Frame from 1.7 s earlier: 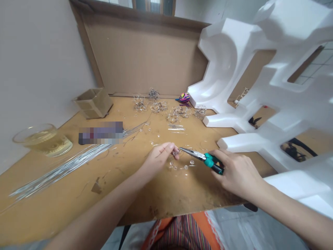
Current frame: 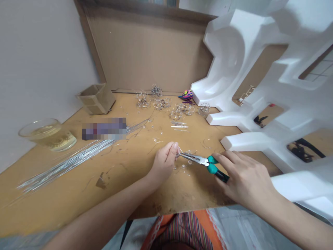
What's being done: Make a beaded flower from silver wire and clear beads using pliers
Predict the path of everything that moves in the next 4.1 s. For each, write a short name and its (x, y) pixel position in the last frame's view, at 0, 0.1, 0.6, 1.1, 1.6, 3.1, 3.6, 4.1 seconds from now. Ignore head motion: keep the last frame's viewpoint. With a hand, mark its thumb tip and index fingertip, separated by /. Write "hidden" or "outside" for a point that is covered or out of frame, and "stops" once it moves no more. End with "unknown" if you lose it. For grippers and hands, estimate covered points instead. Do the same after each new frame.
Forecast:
green-handled needle-nose pliers: (206, 162) (206, 162) (204, 159) (203, 160) (205, 161) (205, 162) (203, 161) (206, 155)
silver wire flower with clear beads: (181, 160) (181, 160) (182, 161) (181, 158) (183, 153) (183, 163) (183, 162) (179, 157)
left hand: (177, 144)/(178, 156) (177, 144)/(178, 156) (176, 143)/(177, 155) (174, 143)/(176, 155) (178, 149)/(178, 157) (179, 144)/(179, 155) (178, 144)/(178, 155) (176, 139)/(172, 149)
right hand: (216, 168)/(215, 160) (217, 168)/(215, 160) (215, 166)/(213, 157) (215, 166)/(214, 160) (215, 167)/(213, 156) (215, 168)/(214, 159) (214, 167)/(213, 158) (208, 161)/(210, 154)

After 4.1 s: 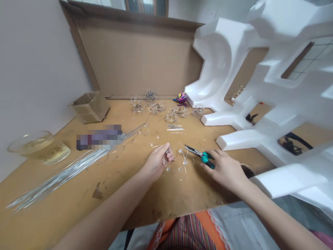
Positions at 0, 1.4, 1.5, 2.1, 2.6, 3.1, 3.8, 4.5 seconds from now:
green-handled needle-nose pliers: (202, 156) (190, 150) stops
silver wire flower with clear beads: (176, 160) (174, 155) (175, 155) (173, 154) (174, 156) (175, 156) (175, 164) (174, 164)
left hand: (172, 142)/(168, 152) (170, 144)/(170, 142) (169, 143)/(169, 140) (172, 144)/(169, 146) (172, 146)/(172, 146) (173, 146)/(172, 148) (174, 148)/(172, 150) (169, 148)/(171, 144)
right hand: (204, 162)/(206, 154) (180, 143)/(177, 150) (180, 144)/(175, 148) (181, 150)/(176, 144) (177, 150)/(178, 149) (176, 149)/(175, 151) (178, 129)/(179, 125) (185, 130)/(184, 130)

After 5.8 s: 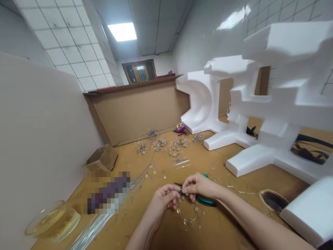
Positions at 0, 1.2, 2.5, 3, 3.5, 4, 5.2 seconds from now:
green-handled needle-nose pliers: (200, 196) (191, 188) (203, 184) (201, 186) (200, 187) (202, 189) (196, 189)
silver wire flower with clear beads: (187, 210) (189, 210) (185, 215) stops
left hand: (180, 192)/(179, 191) (185, 191)/(182, 193) (180, 195)/(179, 200) (180, 196)/(178, 201) (182, 197)/(178, 202) (183, 197)/(180, 203) (179, 191)/(175, 199)
right hand: (182, 190)/(183, 192) (204, 196)/(195, 180) (213, 176)/(205, 172) (211, 176)/(203, 174) (210, 177)/(203, 175) (212, 185)/(205, 179) (207, 182)/(200, 179)

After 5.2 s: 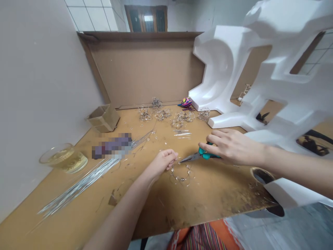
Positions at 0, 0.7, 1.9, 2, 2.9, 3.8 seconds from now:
green-handled needle-nose pliers: (199, 154) (196, 155) (201, 157) (201, 154) (208, 146) (208, 146)
right hand: (211, 151)/(203, 147) (207, 151)/(199, 147) (213, 164)/(203, 155) (213, 161)/(206, 152) (189, 147)/(185, 147) (189, 145)/(189, 147)

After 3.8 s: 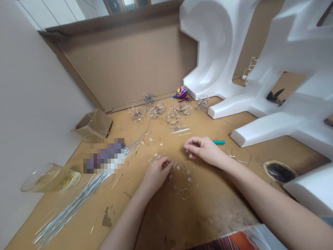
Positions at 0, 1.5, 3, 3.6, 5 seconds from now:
silver wire flower with clear beads: (180, 178) (176, 174) (178, 171) (179, 173) (179, 174)
left hand: (174, 163)/(173, 167) (171, 156)/(171, 161) (173, 157)/(170, 161) (167, 158)/(167, 152) (173, 156)/(177, 159)
right hand: (185, 147)/(186, 150) (181, 161)/(178, 164) (182, 156)/(182, 158) (182, 157)/(182, 160) (183, 161)/(178, 164)

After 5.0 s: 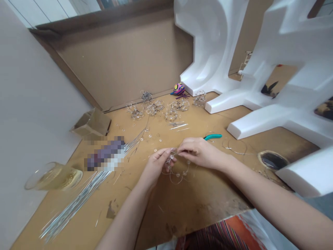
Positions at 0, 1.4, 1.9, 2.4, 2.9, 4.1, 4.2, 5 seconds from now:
silver wire flower with clear beads: (177, 165) (177, 158) (176, 157) (176, 158) (175, 159) (173, 153) (174, 154) (176, 156)
left hand: (172, 149)/(176, 152) (167, 148)/(169, 153) (168, 148)/(172, 152) (167, 148)/(171, 153) (165, 148)/(167, 146) (162, 147)/(159, 143) (162, 147)/(160, 143) (164, 148)/(164, 144)
right hand: (181, 153)/(177, 157) (182, 147)/(182, 149) (182, 146)/(184, 147) (181, 145)/(184, 147) (180, 145)/(182, 147) (179, 148)/(177, 146) stops

